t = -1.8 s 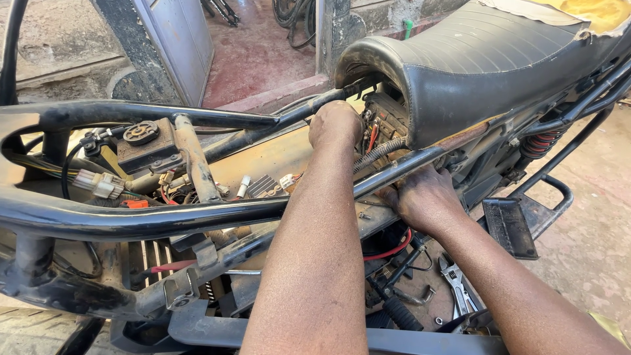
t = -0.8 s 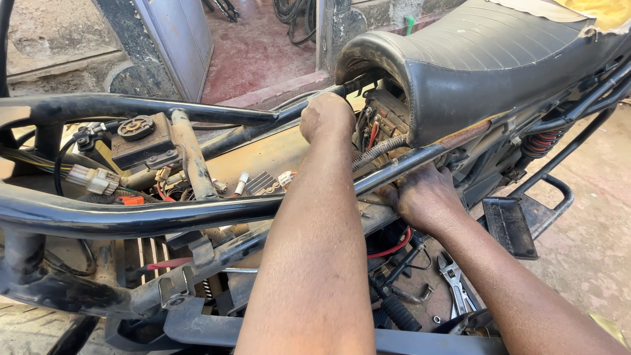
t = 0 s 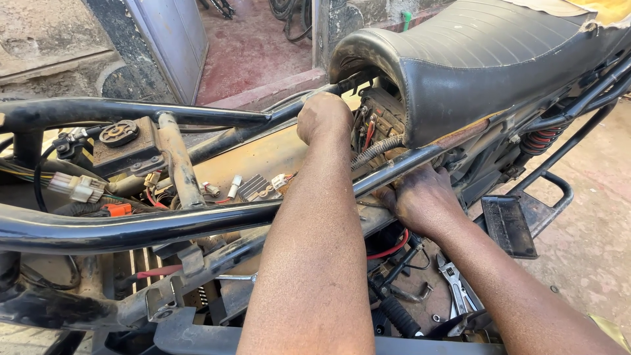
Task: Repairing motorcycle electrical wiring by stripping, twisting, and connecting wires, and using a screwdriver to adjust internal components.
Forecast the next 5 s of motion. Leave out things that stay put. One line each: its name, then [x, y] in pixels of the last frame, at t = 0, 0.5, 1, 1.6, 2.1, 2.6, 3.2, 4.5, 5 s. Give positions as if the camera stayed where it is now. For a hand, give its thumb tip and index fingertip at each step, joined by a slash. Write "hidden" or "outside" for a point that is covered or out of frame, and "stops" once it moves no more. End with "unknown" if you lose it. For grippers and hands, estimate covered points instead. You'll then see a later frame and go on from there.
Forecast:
left hand: [326, 107]/[331, 116] [330, 108]/[333, 115] [332, 110]/[333, 115] [340, 110]/[341, 117] [334, 107]/[338, 117] [335, 109]/[336, 117] [334, 107]/[338, 118] stops

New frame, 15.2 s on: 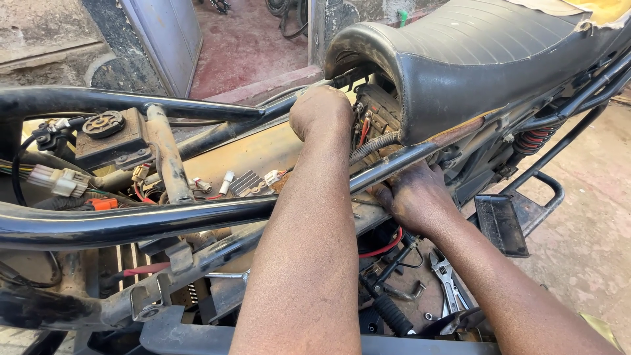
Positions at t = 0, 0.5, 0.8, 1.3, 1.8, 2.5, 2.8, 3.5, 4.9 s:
L-shaped metal hex key: hidden hidden hidden hidden [347, 71] [296, 188] [296, 233] hidden hidden
left hand: [327, 93]/[329, 107] [324, 95]/[328, 107] [334, 102]/[336, 110] [343, 136]/[343, 123] [358, 79]/[344, 103] [333, 204]/[331, 195] [333, 249]/[333, 233] [204, 192]/[216, 185] [165, 264]/[169, 251]
right hand: [366, 181]/[377, 177] [367, 181]/[375, 171] [367, 181]/[375, 172] [404, 208]/[408, 184] [485, 176]/[481, 179] [445, 203]/[437, 194] [348, 269]/[327, 221] [363, 220]/[364, 207] [209, 246]/[195, 223]

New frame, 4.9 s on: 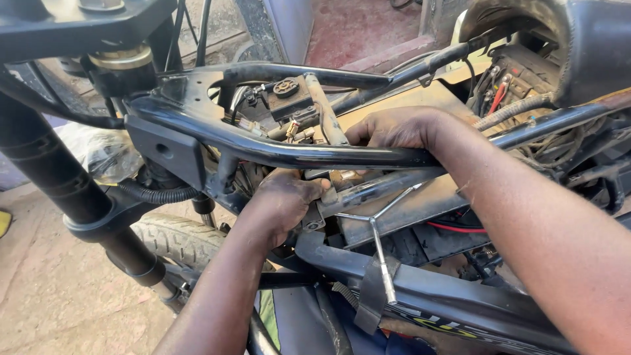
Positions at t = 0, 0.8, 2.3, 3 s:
left hand: [324, 189]/[322, 183] [336, 187]/[325, 176] [342, 184]/[331, 182] [346, 176]/[338, 170]
right hand: [356, 179]/[345, 162] [343, 171]/[337, 165] [340, 165]/[343, 164] [341, 162]/[338, 167]

